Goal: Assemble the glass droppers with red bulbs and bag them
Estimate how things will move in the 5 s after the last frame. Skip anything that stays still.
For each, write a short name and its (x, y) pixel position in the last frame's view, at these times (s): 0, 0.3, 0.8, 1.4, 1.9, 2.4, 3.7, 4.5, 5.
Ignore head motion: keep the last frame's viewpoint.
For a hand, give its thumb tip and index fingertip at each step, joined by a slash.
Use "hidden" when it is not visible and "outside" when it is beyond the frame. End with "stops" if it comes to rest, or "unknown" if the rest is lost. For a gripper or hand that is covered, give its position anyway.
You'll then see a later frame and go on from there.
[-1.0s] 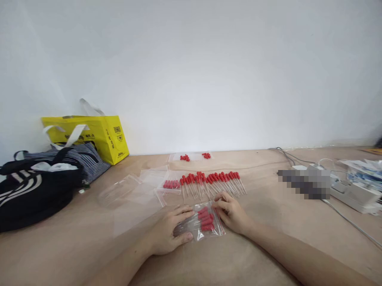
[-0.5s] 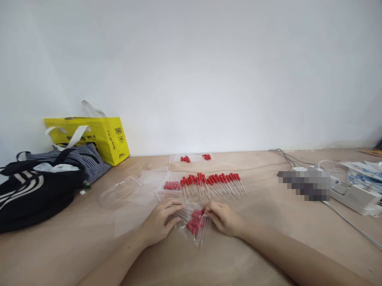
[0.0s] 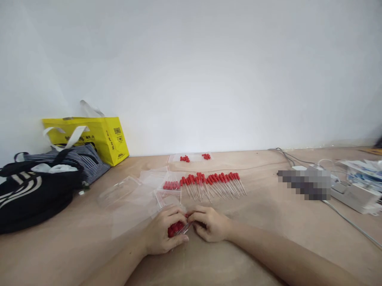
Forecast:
clear zip bag of droppers: (177, 226) (180, 220) (176, 214) (189, 197) (192, 194) (193, 191) stops
left hand: (189, 239)/(188, 230) (178, 204)/(181, 206) (171, 200)/(181, 198) (188, 211)/(191, 207) (197, 213)/(198, 202) (179, 200)/(189, 185) (190, 203)/(190, 205) (180, 198)/(186, 199) (181, 197)/(183, 198)
right hand: (199, 227)/(186, 225) (202, 225)/(195, 227) (193, 219)/(186, 221) (207, 198)/(200, 198) (208, 191)/(206, 194) (203, 198)/(203, 199) (199, 201)/(192, 202) (203, 197)/(200, 199) (206, 195)/(204, 199)

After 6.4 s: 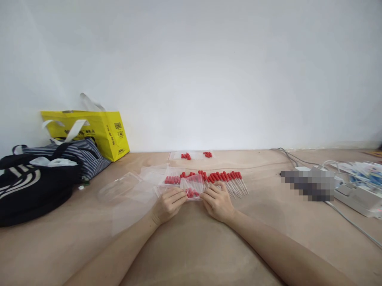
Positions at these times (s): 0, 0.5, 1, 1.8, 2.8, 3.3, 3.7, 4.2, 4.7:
clear zip bag of droppers: (192, 188) (191, 186) (191, 185) (193, 185) (191, 184) (189, 176) (174, 178) stops
clear zip bag: (120, 188) (120, 188) (120, 188) (120, 188) (120, 188) (120, 188) (121, 183) (146, 182) (203, 194)
left hand: (186, 199)/(190, 200) (191, 197)/(194, 199) (185, 198)/(189, 199) (183, 197)/(187, 199) (177, 194)/(181, 195) (147, 183)/(144, 182) (120, 185)/(109, 187) (145, 175)/(143, 173) (198, 213)/(198, 194)
right hand: (204, 197)/(201, 199) (198, 196)/(195, 198) (204, 194)/(200, 198) (196, 196)/(194, 198) (202, 192)/(195, 193) (198, 176)/(197, 179) (178, 184)/(174, 185) (201, 193)/(200, 194) (209, 206)/(203, 204)

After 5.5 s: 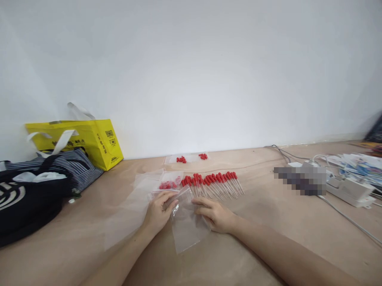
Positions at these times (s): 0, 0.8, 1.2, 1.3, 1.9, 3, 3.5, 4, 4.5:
clear zip bag: (189, 221) (182, 241) (182, 234) (182, 231) (187, 216) (186, 217) (186, 218) (189, 219) (192, 218)
glass dropper with red bulb: hidden hidden hidden hidden hidden hidden (210, 177) (213, 193) (202, 208)
left hand: (176, 200)/(179, 195) (182, 209)/(191, 214) (183, 211)/(191, 215) (188, 218)/(190, 199) (195, 228)/(188, 196) (195, 234)/(191, 198) (196, 234)/(191, 199) (196, 234)/(194, 199) (198, 232)/(196, 199)
right hand: (204, 216)/(193, 217) (197, 221)/(194, 220) (193, 228)/(195, 228) (197, 215)/(196, 219) (197, 211)/(195, 212) (210, 188)/(215, 191) (214, 182)/(215, 187) (207, 195)/(211, 184) (200, 209)/(202, 204)

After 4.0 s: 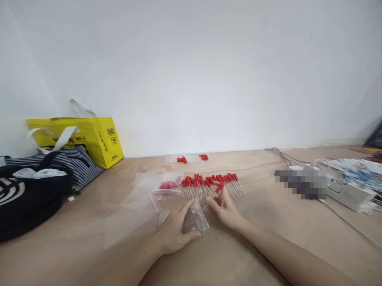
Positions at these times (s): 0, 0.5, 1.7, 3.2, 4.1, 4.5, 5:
clear zip bag: (192, 219) (193, 219) (197, 214) (196, 217) (199, 215) stops
glass dropper with red bulb: (215, 194) (204, 209) (200, 210) (201, 212) stops
left hand: (197, 235)/(195, 200) (199, 233)/(197, 200) (187, 230)/(190, 205) (189, 232)/(192, 209) stops
right hand: (209, 196)/(213, 184) (201, 209)/(204, 204) (206, 208)/(209, 205) (212, 202)/(214, 209) (214, 181)/(213, 182) (200, 175)/(204, 177) (218, 160)/(217, 161)

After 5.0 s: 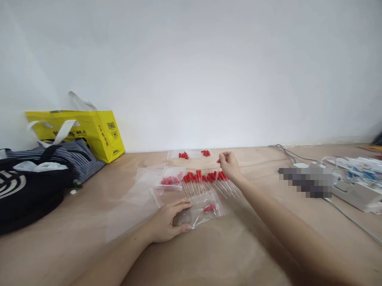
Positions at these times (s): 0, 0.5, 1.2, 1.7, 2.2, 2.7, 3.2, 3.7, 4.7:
glass dropper with red bulb: (222, 167) (226, 188) (203, 208) (202, 207) (202, 207) (202, 207) (202, 207) hidden hidden
glass dropper with red bulb: hidden hidden hidden hidden (223, 172) (234, 195) (233, 193) (212, 207) (202, 209)
right hand: (221, 156)/(220, 157) (232, 178)/(234, 181) (214, 199)/(213, 208) (211, 174)/(214, 176) (220, 164)/(220, 167) (240, 181)/(238, 181) (242, 181)/(240, 181) (219, 207)/(222, 205) (214, 209)/(218, 212)

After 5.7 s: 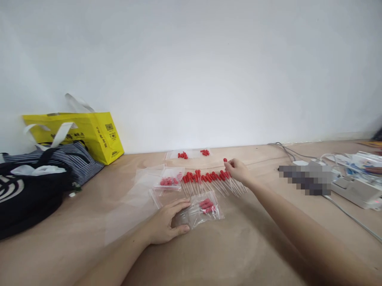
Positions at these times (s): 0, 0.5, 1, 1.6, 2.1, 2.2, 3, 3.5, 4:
glass dropper with red bulb: (229, 170) (229, 191) (212, 205) (209, 207) (205, 214) (203, 214) hidden hidden hidden
glass dropper with red bulb: hidden hidden hidden hidden hidden hidden hidden (234, 186) (219, 199)
right hand: (225, 165)/(226, 169) (231, 185)/(232, 183) (220, 199)/(221, 200) (214, 208)/(214, 206) (213, 214)/(210, 210) (212, 214)/(210, 213) (213, 173)/(213, 175) (237, 169)/(237, 169) (226, 191)/(229, 193)

